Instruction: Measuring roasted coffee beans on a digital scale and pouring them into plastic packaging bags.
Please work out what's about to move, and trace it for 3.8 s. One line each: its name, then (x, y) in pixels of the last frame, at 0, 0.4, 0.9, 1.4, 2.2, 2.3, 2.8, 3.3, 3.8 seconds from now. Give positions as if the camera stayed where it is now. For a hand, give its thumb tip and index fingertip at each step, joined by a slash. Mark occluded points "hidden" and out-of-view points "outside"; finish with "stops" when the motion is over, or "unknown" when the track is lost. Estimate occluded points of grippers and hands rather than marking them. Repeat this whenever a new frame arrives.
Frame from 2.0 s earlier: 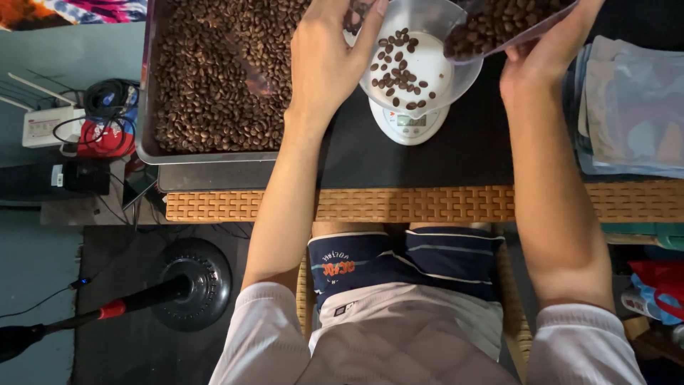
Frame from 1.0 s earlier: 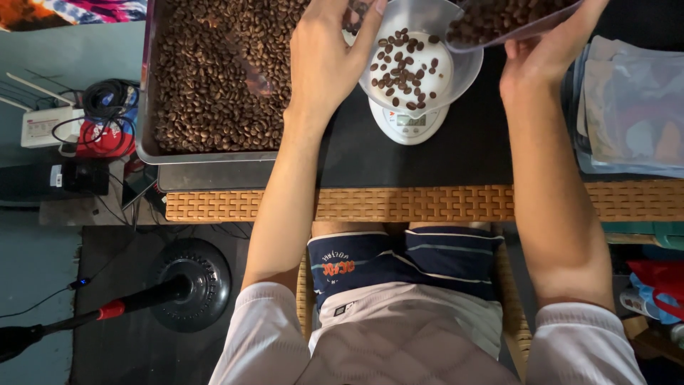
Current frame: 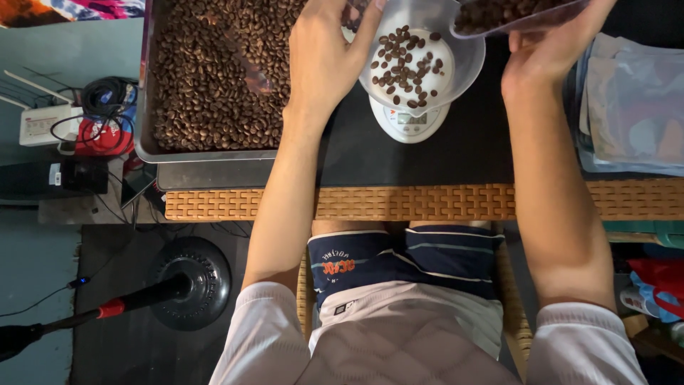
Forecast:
clear plastic scoop: (511, 13) (512, 15) (511, 16) (504, 13) (497, 15) (500, 13) (513, 21) (508, 18) (489, 20)
right hand: outside/(545, 15) outside/(544, 1) outside outside outside outside outside/(535, 11) outside/(540, 6) outside

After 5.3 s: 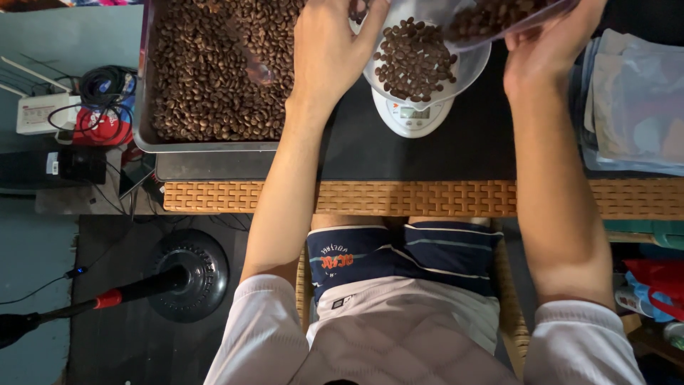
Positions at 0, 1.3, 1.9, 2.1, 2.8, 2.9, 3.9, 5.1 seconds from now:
clear plastic scoop: (502, 17) (508, 17) (489, 11) (480, 6) (493, 12) (492, 16) (483, 18) (504, 19)
right hand: outside/(538, 8) outside/(542, 0) outside outside outside outside outside/(525, 7) outside

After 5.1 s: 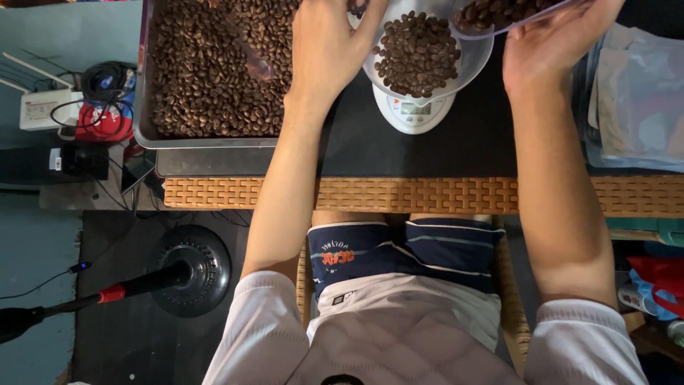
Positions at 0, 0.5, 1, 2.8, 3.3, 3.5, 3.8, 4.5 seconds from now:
clear plastic scoop: (507, 13) (491, 10) (491, 8) (471, 11) (477, 9) (482, 8) (492, 11) (485, 9)

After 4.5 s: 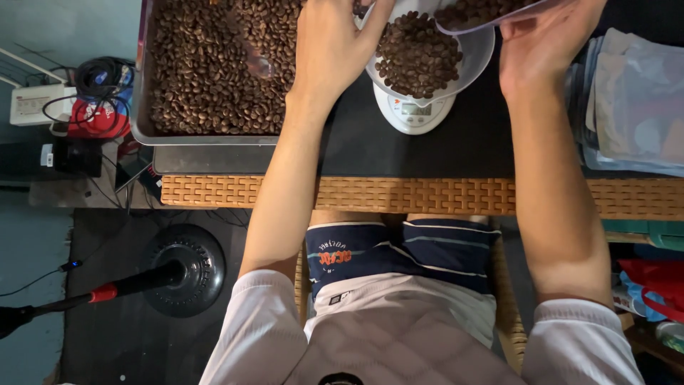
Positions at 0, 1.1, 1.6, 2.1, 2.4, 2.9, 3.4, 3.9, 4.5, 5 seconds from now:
clear plastic scoop: (486, 12) (439, 23) (349, 126) (196, 72) (194, 51) outside outside (194, 3) stops
silver-backed clear zip pouch: (643, 101) (643, 101) (643, 101) (643, 101) (643, 101) (643, 101) (643, 101) (643, 101) (643, 101) outside
left hand: outside/(367, 2) (392, 64)/outside (285, 142)/(291, 95) (175, 121)/(136, 59) (188, 100)/(139, 60) (225, 38)/outside (226, 25)/outside (216, 48)/(196, 8) (572, 129)/(592, 83) (592, 158)/(614, 157)
right hand: outside (557, 18)/outside (463, 149)/(475, 119) (285, 4)/outside outside outside outside (211, 35)/outside (605, 116)/(632, 68) (615, 191)/(661, 142)

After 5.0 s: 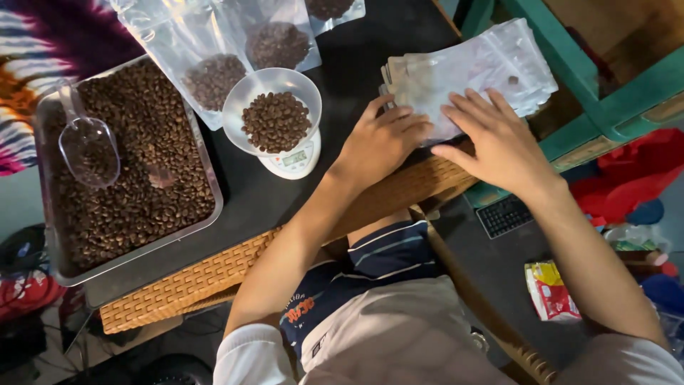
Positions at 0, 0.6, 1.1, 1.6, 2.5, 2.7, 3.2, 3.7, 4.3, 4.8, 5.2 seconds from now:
translucent plastic bowl with spout: (271, 111) (271, 111) (271, 111) (271, 111) (271, 111) (271, 111) (271, 111) (269, 112) (244, 60) (244, 71) (245, 85)
silver-backed clear zip pouch: (476, 80) (409, 165) (333, 179) (283, 186) (287, 220) (293, 231) (309, 208) (310, 210) (299, 178) (287, 162) (286, 165)
left hand: (417, 135)/(428, 129) (355, 120)/(386, 117) (301, 162)/(313, 159) (266, 168)/(265, 173) (292, 225)/(274, 173) (288, 227)/(294, 179) (295, 192)/(317, 182) (289, 187)/(308, 177) (270, 153)/(290, 148) (256, 136)/(276, 128) (252, 138)/(272, 127)
right hand: (437, 150)/(444, 108) (439, 173)/(427, 173) (373, 178)/(335, 202) (287, 159)/(274, 134) (292, 212)/(311, 214) (296, 220)/(308, 223) (272, 127)/(260, 114) (300, 104)/(296, 101) (285, 51)/(282, 38) (283, 43)/(277, 37) (282, 52)/(274, 35)

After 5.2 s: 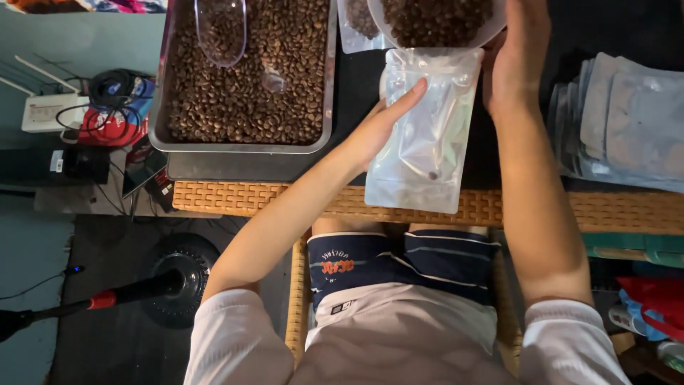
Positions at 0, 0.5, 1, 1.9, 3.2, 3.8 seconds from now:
left hand: (420, 86)/(422, 79) (423, 89)/(414, 75) (422, 86)/(408, 74) (420, 87)/(400, 77) stops
right hand: outside (518, 0)/outside (518, 0)/outside (518, 8)/outside (519, 13)/(506, 3) (520, 10)/outside

